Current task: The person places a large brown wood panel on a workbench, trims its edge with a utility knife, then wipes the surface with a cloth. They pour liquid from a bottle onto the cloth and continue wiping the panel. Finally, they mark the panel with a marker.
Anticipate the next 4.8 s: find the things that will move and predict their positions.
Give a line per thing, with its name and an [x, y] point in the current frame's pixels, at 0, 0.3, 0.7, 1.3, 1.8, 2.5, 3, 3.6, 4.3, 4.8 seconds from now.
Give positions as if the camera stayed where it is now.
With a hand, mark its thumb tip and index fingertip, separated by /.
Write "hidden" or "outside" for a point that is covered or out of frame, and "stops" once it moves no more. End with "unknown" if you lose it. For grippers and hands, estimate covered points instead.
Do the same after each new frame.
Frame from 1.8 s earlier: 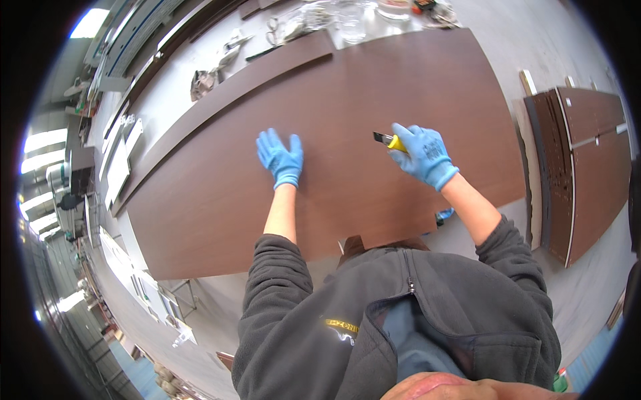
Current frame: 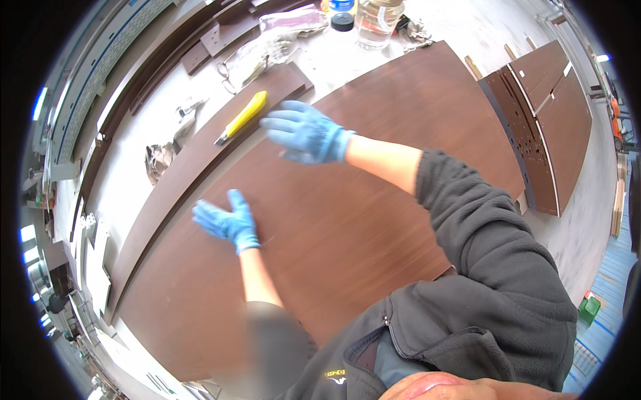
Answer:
white wiping cloth: [416, 33] [416, 33] [415, 26] [444, 93] [442, 59] [455, 56] [474, 65] [489, 84] stops
left hand: [226, 195]/[192, 208] [351, 171]/[314, 155] [348, 173]/[312, 157] [345, 172]/[311, 157] [343, 174]/[311, 157] [337, 175]/[310, 159] [336, 174]/[310, 158] unknown
right hand: [278, 149]/[266, 132] [401, 55]/[407, 44] [405, 35]/[406, 30] [422, 146]/[415, 109] [408, 82]/[406, 62] [417, 69]/[413, 58] [424, 86]/[425, 71] [422, 78]/[423, 82] stops

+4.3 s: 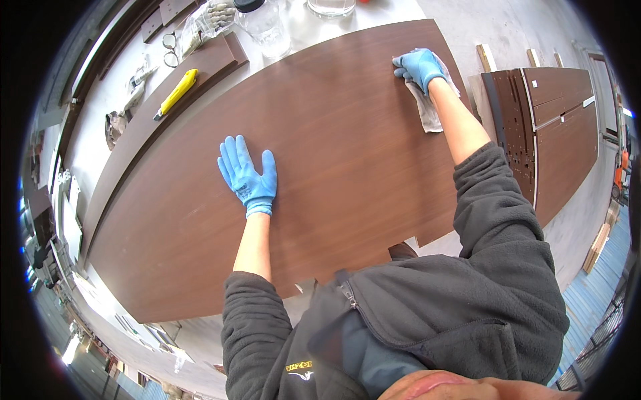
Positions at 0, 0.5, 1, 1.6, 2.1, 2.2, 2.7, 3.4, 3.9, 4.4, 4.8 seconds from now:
white wiping cloth: [429, 100] [429, 100] [429, 100] [429, 100] [429, 100] [429, 100] [429, 100] [429, 100] [429, 100] [429, 100] [416, 95]
right hand: [395, 58]/[395, 64] [394, 55]/[394, 59] [396, 54]/[396, 58] [392, 88]/[398, 97] [388, 90]/[394, 95] [388, 89]/[395, 96] [381, 75]/[386, 82] [357, 55]/[361, 61] [339, 50]/[340, 58] [329, 50]/[335, 59] [396, 103]/[405, 85]

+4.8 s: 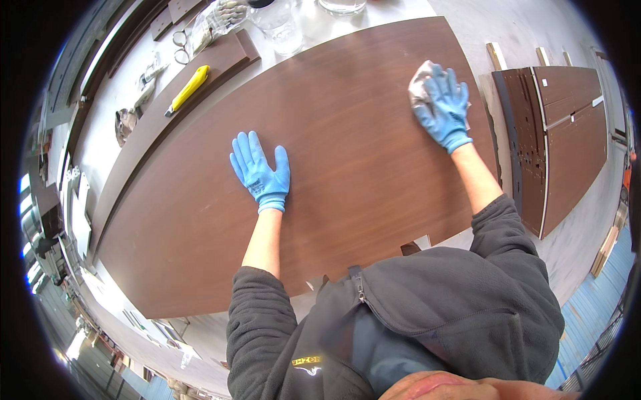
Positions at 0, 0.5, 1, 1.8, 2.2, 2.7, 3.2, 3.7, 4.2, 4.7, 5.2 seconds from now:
white wiping cloth: [431, 90] [449, 46] [344, 109] [512, 161] [521, 190] [534, 214] [501, 238] [493, 237] [481, 229] [467, 226] [456, 220]
clear plastic bottle with black cap: [274, 22] [274, 22] [274, 22] [274, 22] [274, 8] [405, 200] [411, 255] [407, 259] [398, 253] [387, 250] [383, 254]
right hand: [409, 100]/[418, 82] [414, 45]/[435, 31] [320, 113]/[317, 97] [525, 148]/[506, 116] [507, 161]/[482, 130] [479, 156]/[457, 135] [447, 162]/[408, 151] [452, 165]/[403, 154] [447, 166]/[396, 157] [435, 169]/[384, 162] [426, 166]/[377, 159]

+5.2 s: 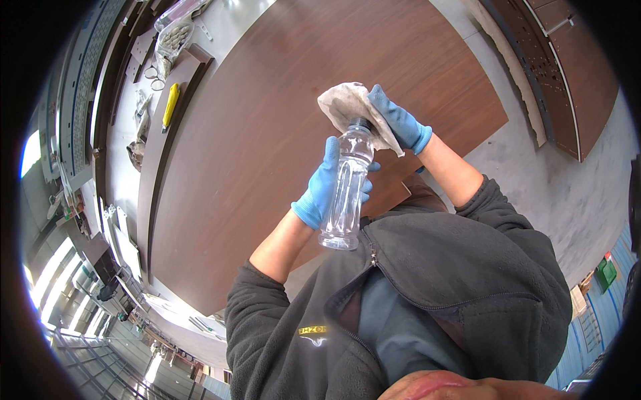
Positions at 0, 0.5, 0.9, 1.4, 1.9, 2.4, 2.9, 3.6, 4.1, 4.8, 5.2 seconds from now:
white wiping cloth: [355, 110] [351, 111] [339, 134] outside [268, 38] outside outside outside [218, 104] outside [267, 87]
clear plastic bottle with black cap: [348, 185] [343, 187] [267, 153] [174, 60] [185, 22] [198, 27] stops
left hand: [325, 135]/[376, 168] [323, 141]/[366, 168] [260, 152]/[264, 122] [189, 49]/[166, 48] [201, 8]/[176, 17] [208, 17]/[174, 29] [243, 178]/[213, 183] [246, 187]/[225, 185] [250, 185]/[228, 183] [244, 191]/[233, 185] [240, 189]/[227, 187]
right hand: [377, 85]/[337, 98] [376, 83]/[338, 97] [320, 173]/[298, 150] outside [251, 46]/[248, 39] outside [408, 14]/outside outside [208, 118]/[199, 100] outside [254, 103]/[248, 92]

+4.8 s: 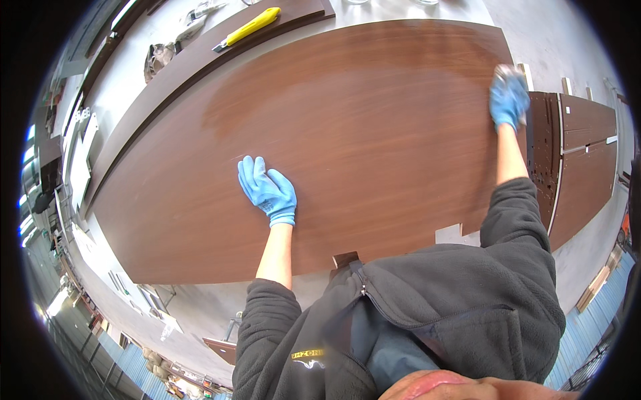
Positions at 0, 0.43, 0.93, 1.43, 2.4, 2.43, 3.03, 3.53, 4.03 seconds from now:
white wiping cloth: [510, 88] [367, 82] [294, 107] [503, 90] [471, 134] [445, 134] [451, 164] [332, 217] [518, 187]
left hand: [269, 171]/[261, 158] [269, 166]/[254, 157] [241, 195]/[223, 195] [239, 194]/[222, 193] [242, 191]/[224, 190] [243, 190]/[224, 190] [238, 186]/[226, 186] [238, 186]/[223, 186] [232, 184]/[215, 185]
right hand: [494, 74]/[499, 67] [344, 87]/[347, 73] [274, 117]/[275, 111] [489, 69]/[513, 70] [455, 138]/[466, 126] [426, 140]/[437, 123] [434, 166]/[442, 156] [310, 239]/[309, 226] [516, 182]/[521, 177]

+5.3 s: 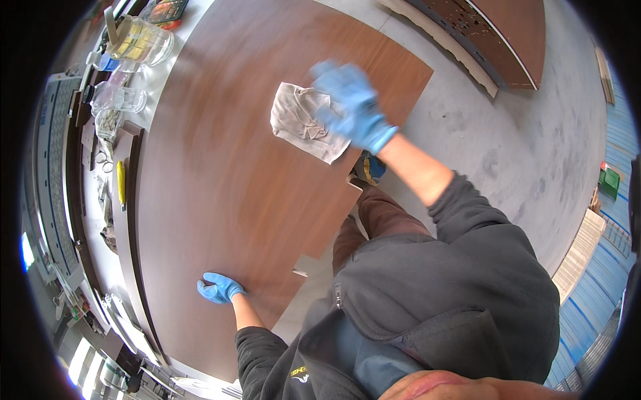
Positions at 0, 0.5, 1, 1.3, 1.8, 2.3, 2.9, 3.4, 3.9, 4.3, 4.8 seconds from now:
white wiping cloth: [307, 122] [307, 122] [307, 122] [307, 122] [307, 122] [307, 122] [307, 122] [307, 114] [378, 98] [402, 59] [394, 79]
right hand: [322, 107]/[321, 86] [399, 49]/[399, 46] [394, 46]/[393, 42] [395, 45]/[393, 40] [396, 46]/[394, 42] [393, 45]/[392, 40] [392, 41]/[391, 38] [283, 141]/[274, 116] [352, 116]/[351, 91] [374, 69]/[375, 49] [367, 97]/[371, 70]

